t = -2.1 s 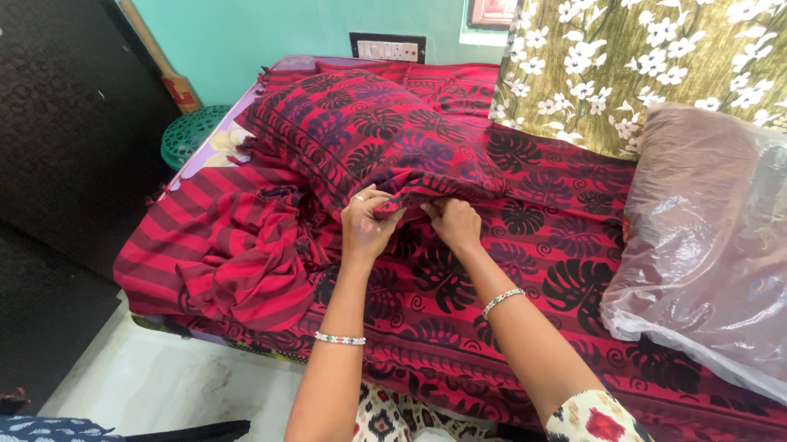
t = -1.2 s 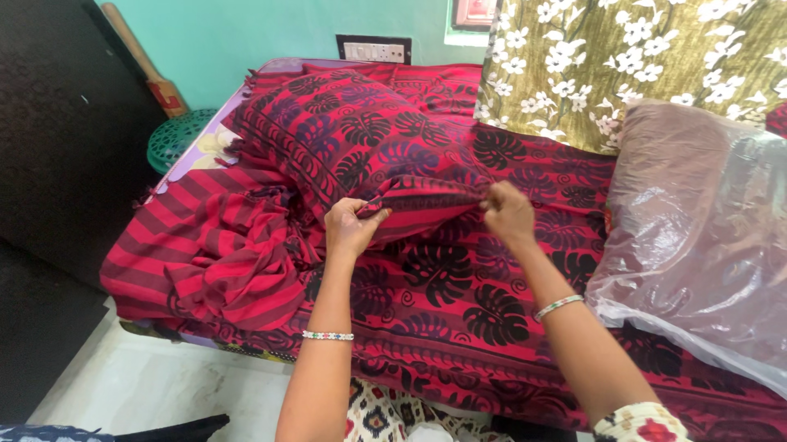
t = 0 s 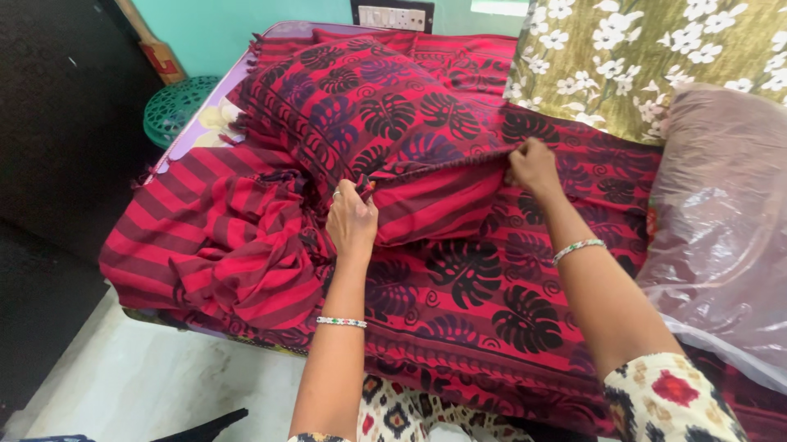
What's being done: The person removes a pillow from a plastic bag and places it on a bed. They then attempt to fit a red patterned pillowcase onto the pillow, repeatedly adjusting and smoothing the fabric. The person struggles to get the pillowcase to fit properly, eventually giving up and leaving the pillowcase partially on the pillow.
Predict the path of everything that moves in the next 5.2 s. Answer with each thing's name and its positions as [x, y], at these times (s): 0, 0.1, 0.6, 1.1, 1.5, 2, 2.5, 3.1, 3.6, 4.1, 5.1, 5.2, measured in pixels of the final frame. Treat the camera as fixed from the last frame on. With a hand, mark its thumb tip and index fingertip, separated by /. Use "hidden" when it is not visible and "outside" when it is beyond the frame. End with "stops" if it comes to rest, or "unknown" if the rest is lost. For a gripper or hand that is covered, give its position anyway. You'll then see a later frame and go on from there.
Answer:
red patterned pillowcase: [375, 135] [379, 132] [352, 132] [362, 140] [360, 136] [365, 131] [361, 132] [369, 134] [390, 153] [402, 159] [365, 146] [356, 151]
maroon pillow with gold and blue motifs: hidden hidden hidden [488, 190] [488, 190] [471, 193] [467, 192] [436, 224] [473, 248] [480, 254] [486, 220] [484, 223]
left hand: [370, 189]/[351, 190] [368, 189]/[350, 191] [304, 187]/[290, 191] [317, 197]/[279, 187] [390, 221]/[355, 209] [322, 194]/[313, 204] [341, 234]/[314, 216] [335, 205]/[325, 199] [357, 193]/[347, 182] [503, 205]/[492, 174] [422, 144]/[411, 128] [406, 145]/[392, 134]
right hand: [517, 151]/[516, 157] [519, 132]/[521, 135] [455, 113]/[458, 103] [489, 156]/[487, 145] [463, 223]/[468, 188] [395, 247]/[388, 226] [364, 255]/[363, 244] [445, 261]/[435, 247] [520, 302]/[513, 293] [519, 238]/[540, 221] [577, 228]/[583, 258] [584, 236]/[590, 267]

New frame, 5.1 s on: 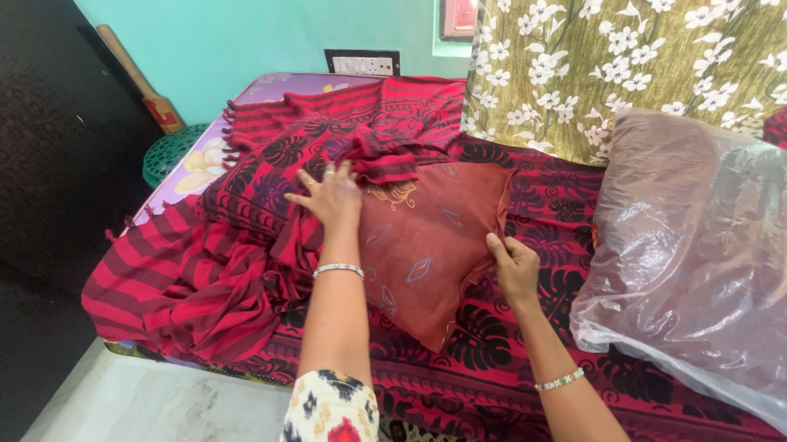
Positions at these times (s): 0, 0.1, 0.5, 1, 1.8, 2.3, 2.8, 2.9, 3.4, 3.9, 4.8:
red patterned pillowcase: [301, 178] [293, 183] [299, 184] [310, 177] [317, 191] [323, 180] [330, 155] [337, 152] [358, 142] [366, 151] [430, 163]
maroon pillow with gold and blue motifs: [418, 236] [415, 239] [416, 253] [415, 246] [420, 247] [431, 232] [465, 233] [477, 236] [492, 215] [499, 209] [532, 227]
left hand: [353, 172]/[343, 159] [338, 174]/[327, 165] [355, 199]/[335, 182] [355, 227]/[326, 197] [302, 254]/[295, 256] [302, 217]/[309, 212] [341, 115]/[345, 124] [358, 109]/[360, 128] [429, 168]/[393, 135] [435, 180]/[394, 142] [411, 252]/[396, 216]
right hand: [492, 236]/[501, 262] [497, 242]/[506, 270] [493, 260]/[501, 285] [413, 331]/[428, 282] [447, 330]/[428, 297] [472, 288]/[461, 263] [569, 211]/[568, 211] [582, 207]/[581, 213] [556, 247]/[570, 227] [488, 296]/[526, 258] [526, 275]/[524, 284]

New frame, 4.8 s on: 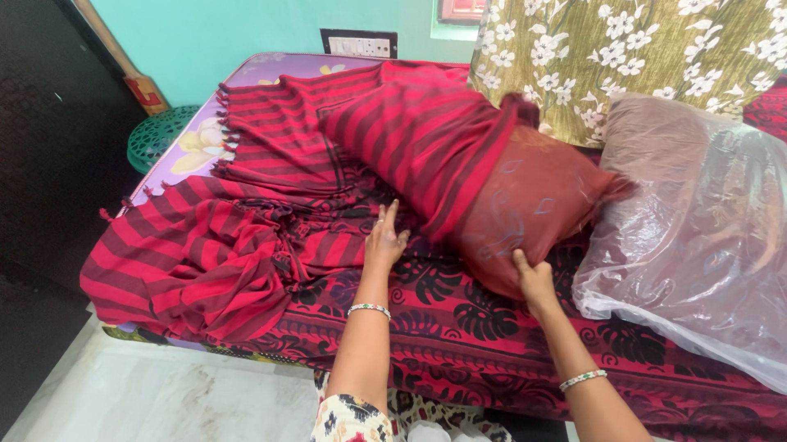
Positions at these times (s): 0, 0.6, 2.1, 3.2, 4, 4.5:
red patterned pillowcase: [424, 145] [423, 155] [413, 157] [387, 189] [390, 209] [383, 206]
maroon pillow with gold and blue motifs: [523, 206] [523, 215] [512, 219] [511, 235] [507, 235] [505, 243]
left hand: [408, 232]/[393, 197] [428, 206]/[414, 212] [398, 188]/[390, 189] [456, 168]/[451, 152] [363, 190]/[341, 176] [309, 209]/[301, 220]
right hand: [518, 251]/[516, 260] [519, 267]/[519, 280] [515, 237]/[526, 240] [514, 213]/[526, 192] [518, 233]/[530, 214] [447, 293]/[452, 239]

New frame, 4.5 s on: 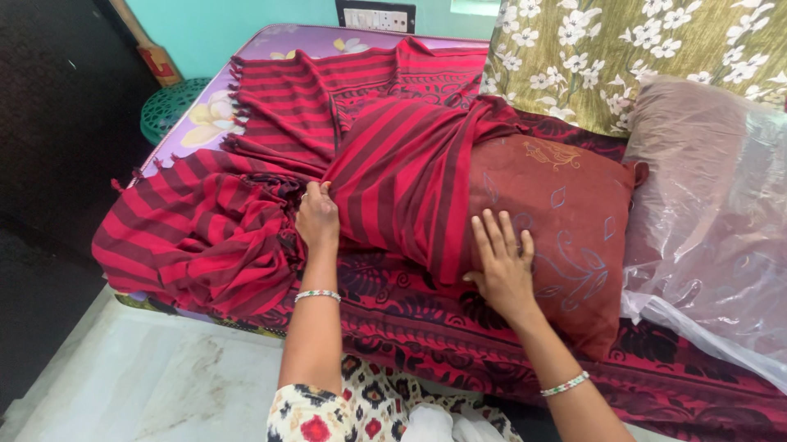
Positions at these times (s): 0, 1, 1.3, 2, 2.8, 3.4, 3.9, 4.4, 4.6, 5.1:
red patterned pillowcase: [403, 182] [382, 187] [397, 188] [419, 163] [418, 159] [415, 156] [383, 172] [394, 175] [393, 162] [396, 168]
maroon pillow with gold and blue motifs: [531, 227] [531, 207] [535, 213] [559, 178] [544, 171] [552, 165] [510, 145] [519, 144] [512, 134] [509, 134]
left hand: [327, 181]/[318, 191] [357, 252]/[319, 218] [341, 237]/[326, 216] [321, 188]/[323, 171] [355, 198]/[337, 151] [314, 154]/[304, 142] [287, 128]/[271, 113] [322, 172]/[305, 155] [361, 193]/[325, 165] [364, 252]/[362, 194]
right hand: [466, 276]/[476, 220] [482, 272]/[490, 240] [494, 272]/[505, 235] [564, 209]/[556, 160] [527, 206]/[533, 157] [580, 169]/[570, 142] [492, 104]/[500, 83] [492, 173]/[489, 142] [494, 204]/[490, 173] [513, 198]/[500, 177]

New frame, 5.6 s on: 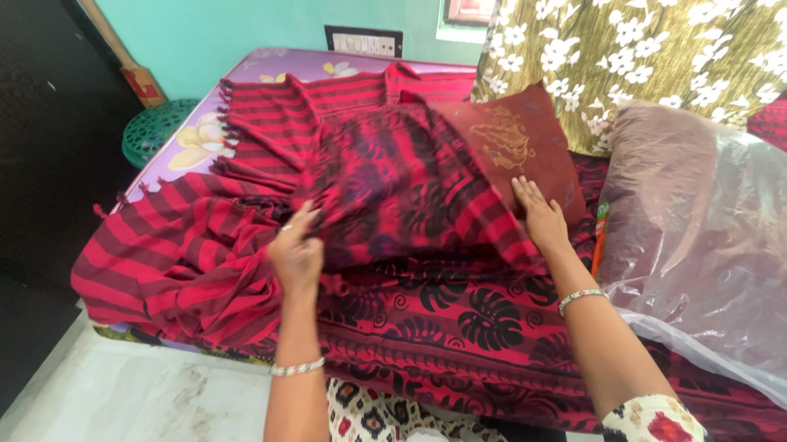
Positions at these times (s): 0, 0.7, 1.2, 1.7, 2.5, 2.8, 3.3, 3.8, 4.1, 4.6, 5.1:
red patterned pillowcase: [400, 190] [382, 193] [385, 193] [365, 190] [375, 193] [369, 186] [354, 205] [333, 209] [343, 205] [330, 209] [315, 223]
maroon pillow with gold and blue motifs: [507, 157] [504, 157] [499, 158] [499, 158] [499, 161] [494, 157] [482, 164] [469, 162] [474, 161] [457, 174] [458, 184]
left hand: [303, 243]/[310, 213] [416, 264]/[413, 211] [381, 256]/[354, 211] [371, 246]/[347, 205] [350, 262]/[339, 219] [317, 231]/[319, 206] [248, 238]/[254, 229] [379, 210]/[314, 187] [383, 201]/[347, 194] [328, 223]/[320, 218] [303, 233]/[305, 227]
right hand: [521, 215]/[513, 179] [473, 246]/[491, 203] [464, 243]/[479, 229] [414, 247]/[412, 228] [463, 221]/[454, 190] [467, 208]/[460, 189] [483, 224]/[476, 214] [437, 217]/[434, 201] [409, 224]/[403, 195] [400, 278]/[388, 222] [448, 250]/[445, 245]

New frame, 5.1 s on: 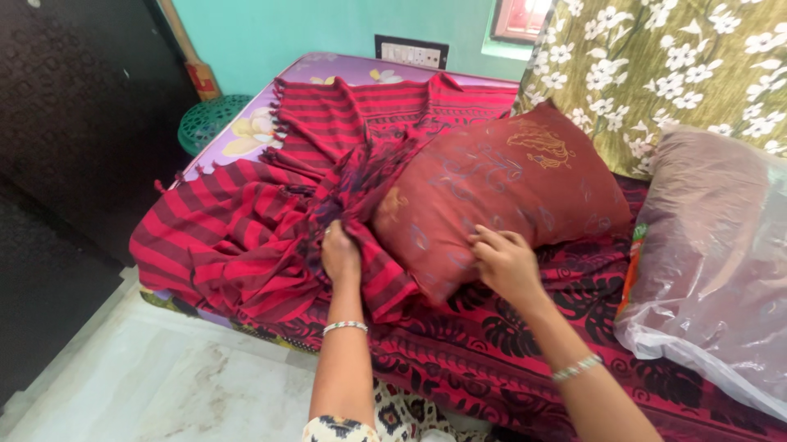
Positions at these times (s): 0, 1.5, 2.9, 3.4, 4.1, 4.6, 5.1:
red patterned pillowcase: [350, 221] [371, 221] [256, 201] [288, 191] stops
maroon pillow with gold and blue motifs: [494, 194] [523, 221] [513, 211] [531, 217] [533, 226] [538, 240] [625, 247]
left hand: [338, 229]/[339, 224] [383, 274]/[349, 258] [300, 246]/[258, 225] [454, 202]/[412, 182] [470, 216]/[428, 205] [480, 232]/[455, 222] [529, 234]/[509, 209]
right hand: [480, 257]/[477, 252] [422, 260]/[416, 260] [366, 251]/[364, 228] [534, 226]/[545, 217] [565, 265]/[592, 275] [595, 264]/[592, 267] [712, 254]/[708, 253]

